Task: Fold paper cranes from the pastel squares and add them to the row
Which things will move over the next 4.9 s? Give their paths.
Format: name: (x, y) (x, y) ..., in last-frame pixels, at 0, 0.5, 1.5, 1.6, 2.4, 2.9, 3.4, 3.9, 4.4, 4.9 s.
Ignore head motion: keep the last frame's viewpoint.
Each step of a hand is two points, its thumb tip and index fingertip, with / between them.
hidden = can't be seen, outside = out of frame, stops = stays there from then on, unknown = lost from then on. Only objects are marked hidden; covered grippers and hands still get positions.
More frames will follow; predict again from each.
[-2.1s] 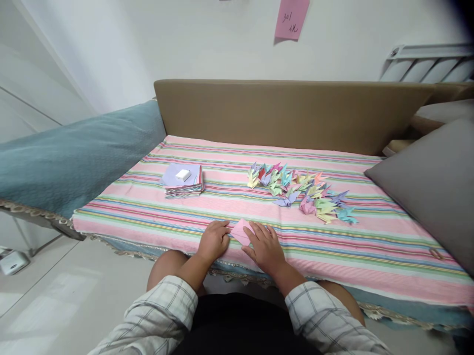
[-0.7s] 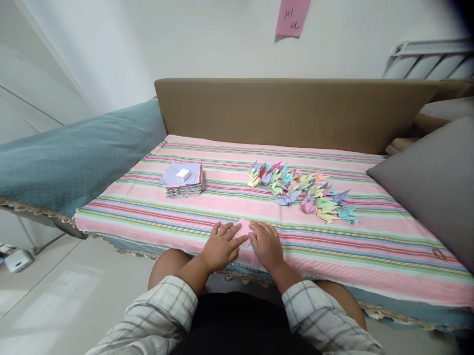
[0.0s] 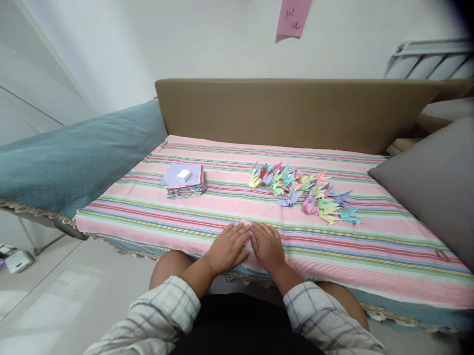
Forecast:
pink folded origami paper: (247, 233) (250, 230) (254, 230) (254, 230) (246, 230) (243, 232) (250, 231) (258, 230) stops
left hand: (247, 253)/(251, 235) (252, 256)/(253, 233) (252, 255)/(257, 236) (252, 255)/(257, 236) (249, 254)/(256, 236) (235, 256)/(238, 235) (261, 256)/(259, 226) (260, 259)/(258, 230) (258, 258)/(259, 232) (253, 262)/(258, 237)
right hand: (252, 235)/(248, 227) (256, 234)/(253, 220) (258, 243)/(266, 227) (258, 243)/(263, 224) (244, 249)/(250, 223) (244, 249)/(247, 230) (249, 246)/(246, 229) (257, 246)/(263, 225) (255, 252)/(260, 230) (260, 244)/(272, 227)

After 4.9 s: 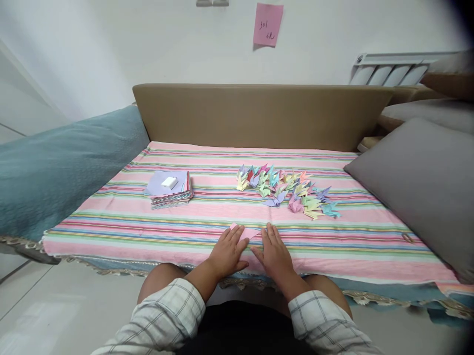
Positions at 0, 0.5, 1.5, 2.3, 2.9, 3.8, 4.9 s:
pink folded origami paper: (250, 234) (241, 234) (242, 239) (237, 237) stops
left hand: (246, 266)/(249, 241) (245, 262)/(250, 236) (246, 262)/(245, 234) (233, 253)/(235, 236) (233, 234)/(233, 234) (227, 235)/(230, 232) (224, 234)/(231, 224)
right hand: (252, 247)/(263, 228) (240, 258)/(242, 232) (243, 254)/(241, 236) (242, 254)/(240, 237) (246, 235)/(242, 233) (248, 239)/(246, 235) (248, 238)/(246, 234)

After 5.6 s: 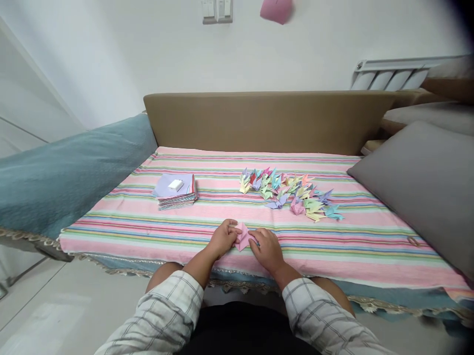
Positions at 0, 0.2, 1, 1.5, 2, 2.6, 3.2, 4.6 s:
left hand: (239, 234)/(238, 224) (238, 234)/(237, 225) (243, 244)/(247, 231) (245, 246)/(242, 247) (246, 253)/(241, 238) (246, 246)/(248, 234) (249, 243)/(249, 231) (246, 250)/(244, 244)
right hand: (251, 239)/(248, 232) (251, 239)/(248, 231) (251, 239)/(248, 232) (251, 239)/(247, 232) (251, 238)/(248, 232) (252, 238)/(249, 235) (260, 233)/(254, 229) (253, 251)/(249, 241)

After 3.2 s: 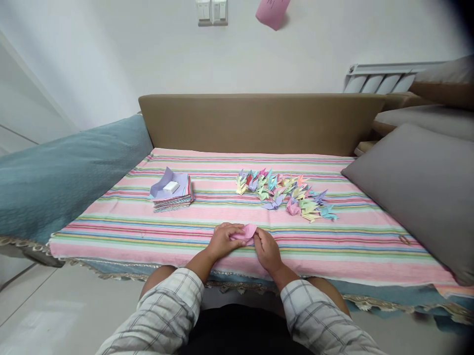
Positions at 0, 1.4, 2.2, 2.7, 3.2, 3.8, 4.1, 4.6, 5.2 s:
left hand: (246, 245)/(246, 233) (243, 252)/(241, 246) (244, 243)/(248, 238) (251, 245)/(250, 244) (236, 230)/(241, 228) (236, 235)/(240, 231) (236, 232)/(240, 231) (246, 230)/(246, 231) (249, 233)/(250, 232)
right hand: (256, 235)/(250, 231) (249, 253)/(245, 243) (251, 251)/(250, 244) (256, 233)/(256, 231) (255, 232)/(258, 235) (255, 233)/(256, 235) (254, 234)/(256, 235) (252, 228)/(255, 234) (258, 233)/(258, 234)

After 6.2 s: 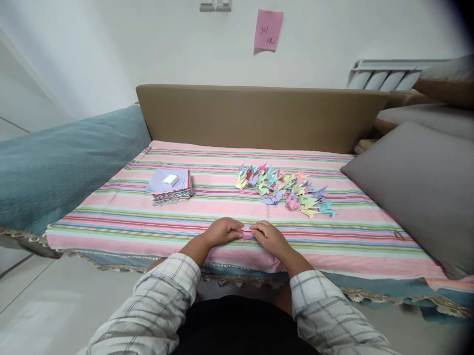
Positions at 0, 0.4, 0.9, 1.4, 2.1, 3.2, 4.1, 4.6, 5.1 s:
pink folded origami paper: (247, 233) (245, 231) (243, 231) (242, 232) (241, 230) (237, 232) (248, 234) stops
left hand: (243, 236)/(243, 237) (241, 238)/(239, 238) (240, 237)/(233, 238) (239, 238)/(234, 240) (238, 235)/(233, 235) (228, 231)/(223, 229) (238, 249)/(246, 239) (243, 257)/(249, 239) (243, 257)/(249, 240)
right hand: (254, 231)/(248, 230) (247, 236)/(245, 238) (243, 233)/(245, 240) (246, 232)/(247, 234) (244, 234)/(248, 238) (245, 236)/(248, 239) (257, 236)/(253, 235) (259, 235)/(252, 236) (256, 234)/(257, 238)

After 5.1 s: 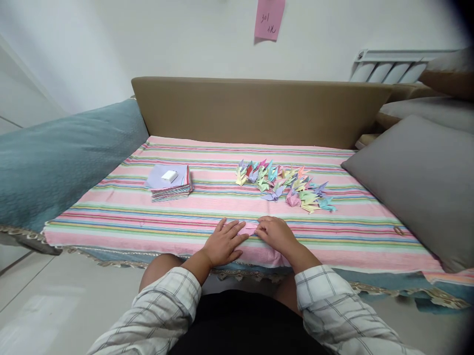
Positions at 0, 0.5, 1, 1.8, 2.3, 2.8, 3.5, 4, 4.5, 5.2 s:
left hand: (243, 253)/(249, 236) (243, 253)/(250, 236) (243, 253)/(249, 236) (244, 253)/(250, 234) (247, 241)/(248, 226) unknown
right hand: (256, 230)/(257, 234) (258, 228)/(259, 224) (257, 226)/(257, 227) (257, 226)/(255, 225) (256, 225)/(256, 229) stops

